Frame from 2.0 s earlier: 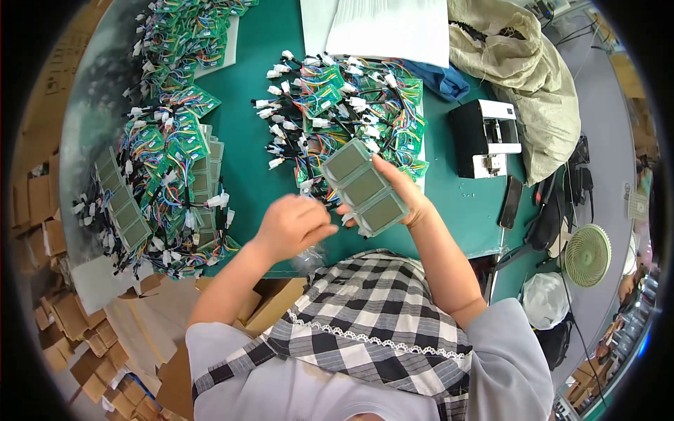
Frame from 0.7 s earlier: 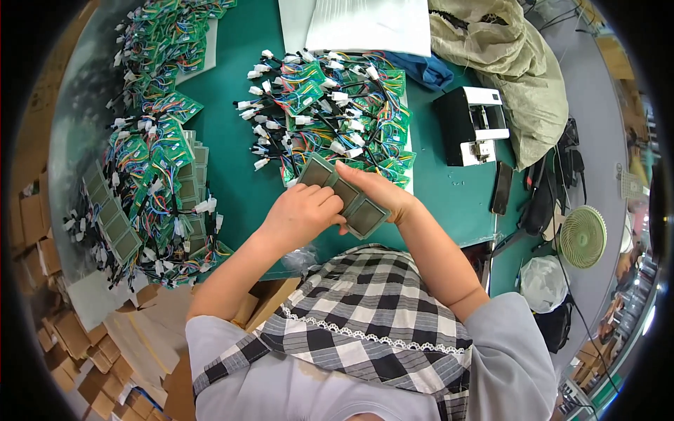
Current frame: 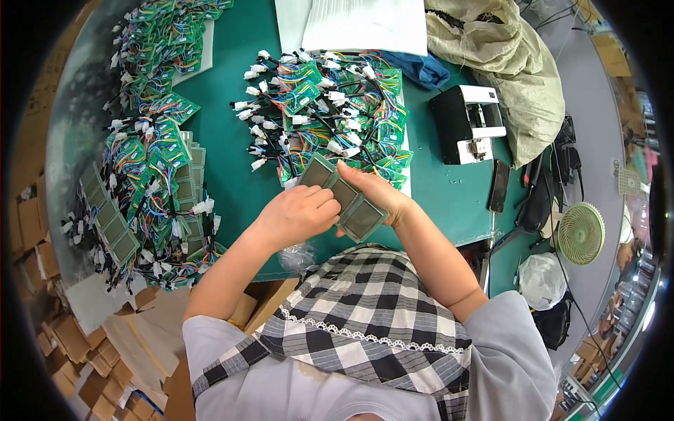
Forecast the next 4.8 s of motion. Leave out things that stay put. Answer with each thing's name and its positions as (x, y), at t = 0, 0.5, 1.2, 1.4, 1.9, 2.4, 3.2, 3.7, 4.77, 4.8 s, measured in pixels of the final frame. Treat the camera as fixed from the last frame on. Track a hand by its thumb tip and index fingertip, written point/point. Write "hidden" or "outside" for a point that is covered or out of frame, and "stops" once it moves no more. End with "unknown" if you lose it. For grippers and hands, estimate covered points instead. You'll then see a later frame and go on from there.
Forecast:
green three-screen LCD circuit board with wires: (342, 197) (336, 200) (336, 198) (336, 198) (335, 201) (329, 207) (324, 191) (326, 192) (311, 183) (313, 185)
left hand: (330, 217)/(328, 213) (326, 218)/(318, 218) (324, 217)/(318, 214) (325, 217)/(319, 214) (328, 228)/(320, 212) (284, 229)/(278, 225) (342, 239)/(333, 224) (299, 260)/(299, 253) (289, 182)/(308, 191) (289, 180)/(308, 189)
right hand: (342, 159)/(321, 190) (333, 166)/(314, 196) (330, 163)/(313, 188) (329, 164)/(313, 189) (333, 161)/(311, 183) (316, 177)/(303, 202) (319, 161)/(298, 182) (329, 160)/(302, 184) (297, 141)/(303, 127) (296, 135)/(302, 121)

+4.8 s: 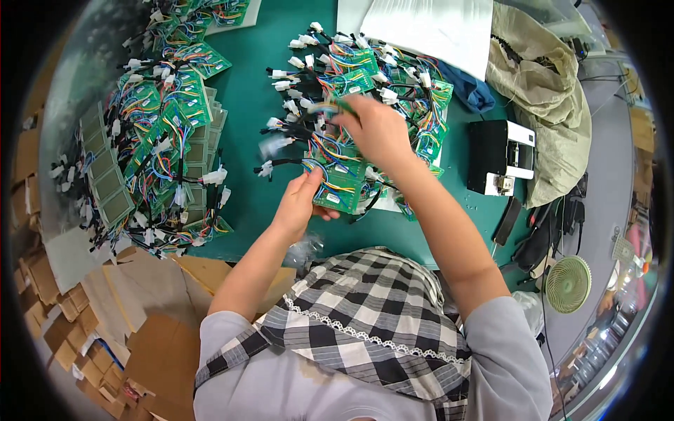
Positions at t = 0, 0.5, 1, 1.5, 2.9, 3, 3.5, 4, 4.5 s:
green three-screen LCD circuit board with wires: (339, 177) (345, 172) (346, 157) (337, 167) hidden hidden hidden hidden hidden
green three-screen LCD circuit board with wires: (110, 189) (110, 189) (110, 189) (120, 170) (354, 206) (354, 207) (355, 200) (348, 202) (346, 202)
left hand: (316, 166)/(332, 179) (322, 156)/(335, 169) (344, 172)/(337, 155) (123, 140)/(93, 133) (327, 213)/(313, 189) (326, 212)/(313, 191) (294, 215)/(289, 213) (344, 231)/(335, 216) (323, 219)/(314, 214)
right hand: (336, 121)/(344, 108) (335, 144)/(345, 125) (351, 135)/(345, 102) (345, 148)/(342, 122) (366, 179)/(324, 192) (367, 178)/(325, 193) (360, 171)/(330, 186) (346, 172)/(325, 190) (346, 171)/(325, 188)

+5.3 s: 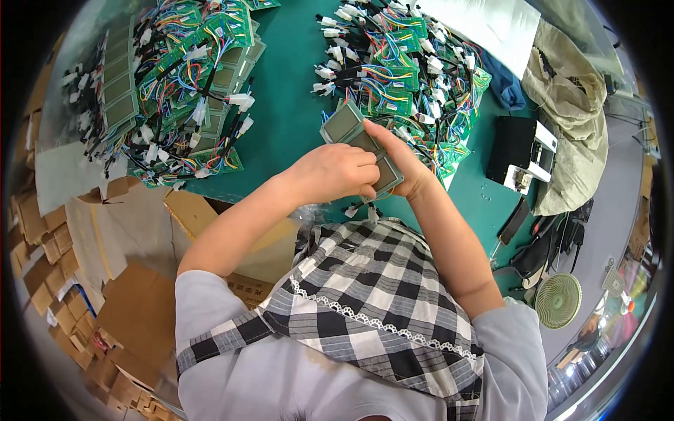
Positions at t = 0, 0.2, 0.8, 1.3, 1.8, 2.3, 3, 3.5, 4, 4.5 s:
green three-screen LCD circuit board with wires: (362, 148) (377, 146) (421, 140) (407, 139) (326, 192) (362, 156) (362, 164) (373, 137) (374, 135) hidden
green three-screen LCD circuit board with wires: (119, 92) (119, 92) (119, 92) (119, 92) (119, 92) (119, 92) (119, 92) (119, 92) (119, 92) (205, 118)
crumpled wad of clear plastic film: (309, 214) (309, 214) (317, 200) (328, 191) (326, 182) (322, 166) stops
left hand: (366, 200)/(363, 183) (329, 194)/(326, 188) (308, 199)/(297, 192) (322, 191)/(318, 167) (310, 129)/(344, 133) (342, 160)/(344, 162) (348, 158)/(347, 168) (205, 52)/(191, 50) (79, 80)/(69, 79) (213, 71)/(187, 11)
right hand: (369, 120)/(340, 137) (388, 116)/(358, 125) (447, 113)/(400, 111) (432, 110)/(386, 112) (348, 213)/(321, 169) (373, 123)/(373, 107) (359, 141)/(364, 134) (370, 127)/(377, 89) (384, 141)/(388, 107) (369, 133)/(337, 49)

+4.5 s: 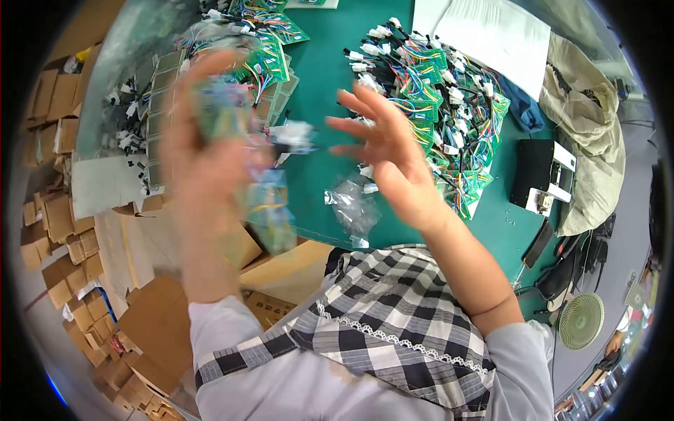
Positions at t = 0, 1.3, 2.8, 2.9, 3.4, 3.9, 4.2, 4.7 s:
green three-screen LCD circuit board with wires: (240, 153) (403, 208) (411, 195) (412, 195) (402, 200) stops
crumpled wad of clear plastic film: (354, 206) (354, 206) (355, 211) (355, 219) (359, 231) stops
left hand: (247, 118)/(219, 58) (369, 198)/(361, 189) (343, 216)/(347, 214) (346, 223)/(347, 216) (385, 226)/(384, 207) (379, 214)/(379, 210) (383, 213)/(382, 210) (385, 213)/(385, 209)
right hand: (382, 169)/(354, 91) (412, 152)/(374, 187) (424, 150)/(386, 167) (426, 147)/(388, 167) (408, 153)/(376, 179) (406, 152)/(379, 185) stops

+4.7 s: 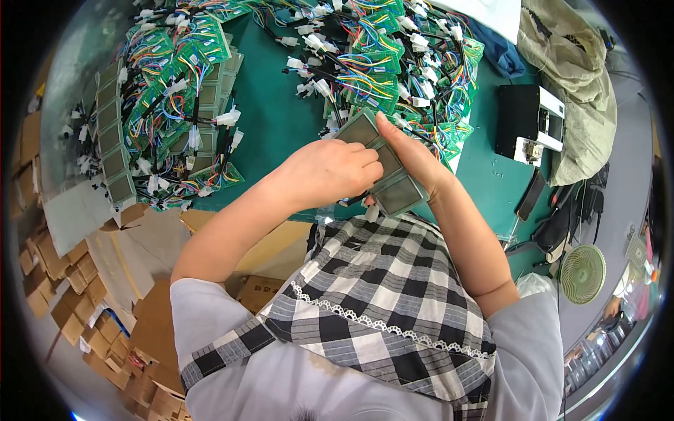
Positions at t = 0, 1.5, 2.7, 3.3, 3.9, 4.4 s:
green three-screen LCD circuit board with wires: (382, 163) (373, 168) (388, 149) (358, 226) (416, 105) (414, 73)
left hand: (360, 181)/(359, 176) (355, 191)/(351, 183) (324, 191)/(321, 184) (324, 175)/(375, 195) (419, 77)/(421, 105) (405, 45)/(410, 59)
right hand: (379, 114)/(354, 152) (367, 121)/(344, 162) (390, 103)/(355, 129) (371, 276)/(339, 216) (440, 28)/(451, 18) (419, 47)/(420, 37)

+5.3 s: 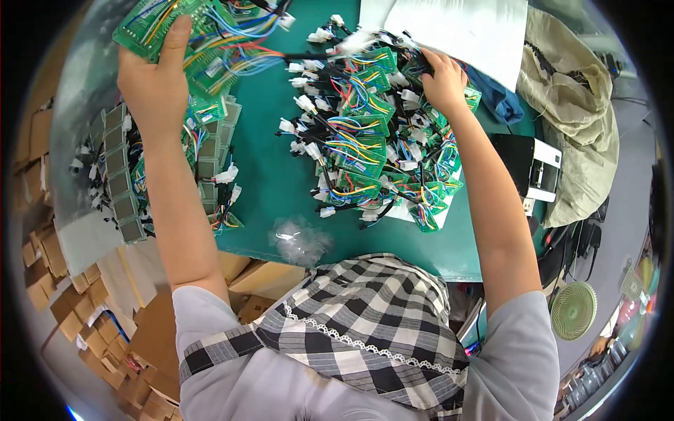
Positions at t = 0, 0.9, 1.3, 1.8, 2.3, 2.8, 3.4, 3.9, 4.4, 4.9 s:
green three-screen LCD circuit board with wires: (190, 44) (383, 182) (374, 195) (368, 199) (361, 194) (362, 192) (367, 176) (351, 178) (366, 171) (345, 247)
crumpled wad of clear plastic film: (300, 240) (300, 240) (300, 240) (300, 240) (300, 240) (300, 240) (316, 235) (283, 221) (320, 223) (320, 226)
left hand: (193, 19)/(177, 14) (351, 192)/(348, 162) (343, 196)/(329, 174) (336, 201)/(327, 187) (305, 190)/(299, 189) (353, 216)/(344, 205) (313, 212)/(312, 210) (366, 232)/(360, 218) (314, 218)/(310, 215) (312, 211)/(358, 213)
right hand: (422, 74)/(422, 49) (412, 148)/(361, 151) (391, 158)/(348, 174) (374, 162)/(342, 179) (363, 159)/(338, 173) (363, 160)/(345, 171) (370, 142)/(342, 161) (357, 147)/(338, 165) (371, 141)/(341, 158) (359, 277)/(324, 255)

